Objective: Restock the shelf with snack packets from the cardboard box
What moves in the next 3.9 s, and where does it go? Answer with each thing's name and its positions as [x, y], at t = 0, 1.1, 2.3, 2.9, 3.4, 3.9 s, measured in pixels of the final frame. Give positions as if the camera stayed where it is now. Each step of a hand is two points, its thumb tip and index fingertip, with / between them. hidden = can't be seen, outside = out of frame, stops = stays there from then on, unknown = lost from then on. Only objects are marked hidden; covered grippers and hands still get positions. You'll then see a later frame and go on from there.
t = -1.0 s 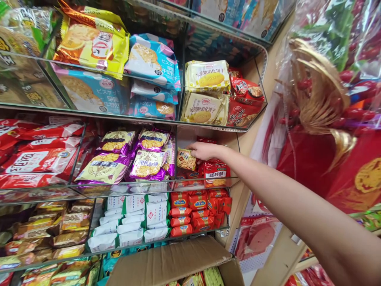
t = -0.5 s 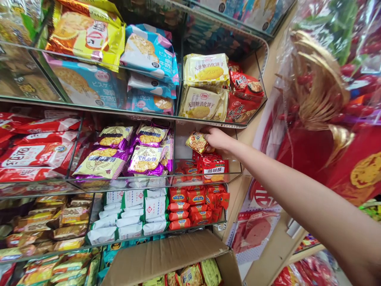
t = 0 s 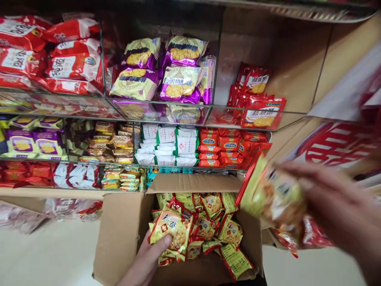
yellow and red snack packet: [273, 193] [204, 242] [204, 246] [226, 187] [272, 66] [212, 92]
bunch of yellow and red snack packets: [171, 230] [184, 239] hidden hidden hidden hidden
left hand: [169, 232]/[171, 221] [191, 251]/[180, 225] [200, 242]/[197, 222] unknown
right hand: [278, 197]/[259, 185] [217, 231]/[212, 229] [212, 241]/[209, 229] unknown

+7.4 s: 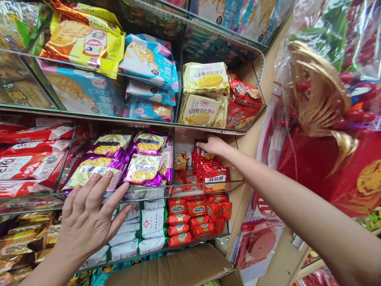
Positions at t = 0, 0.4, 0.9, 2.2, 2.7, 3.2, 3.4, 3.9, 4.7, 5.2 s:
left hand: [128, 208]/[125, 185] [130, 208]/[126, 185] [130, 208]/[127, 184] [131, 208]/[127, 184] [130, 208]/[125, 184] [130, 210]/[128, 184] [128, 210]/[127, 185] [129, 221]/[132, 190] unknown
right hand: [196, 140]/[203, 137] [200, 157]/[200, 146] [182, 163]/[175, 161] [185, 162]/[181, 158] [179, 162]/[182, 157] [181, 166]/[181, 157] [185, 157]/[186, 152] outside outside unknown

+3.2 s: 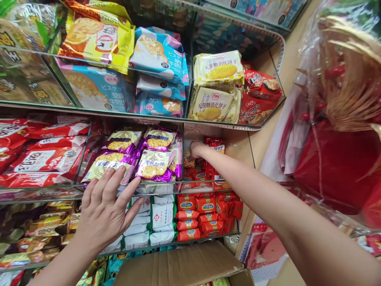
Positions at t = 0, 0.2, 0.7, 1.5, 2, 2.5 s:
left hand: [141, 204]/[138, 180] [138, 205]/[138, 181] [139, 215]/[142, 185] unknown
right hand: [189, 163]/[189, 155] [193, 155]/[194, 149] outside outside unknown

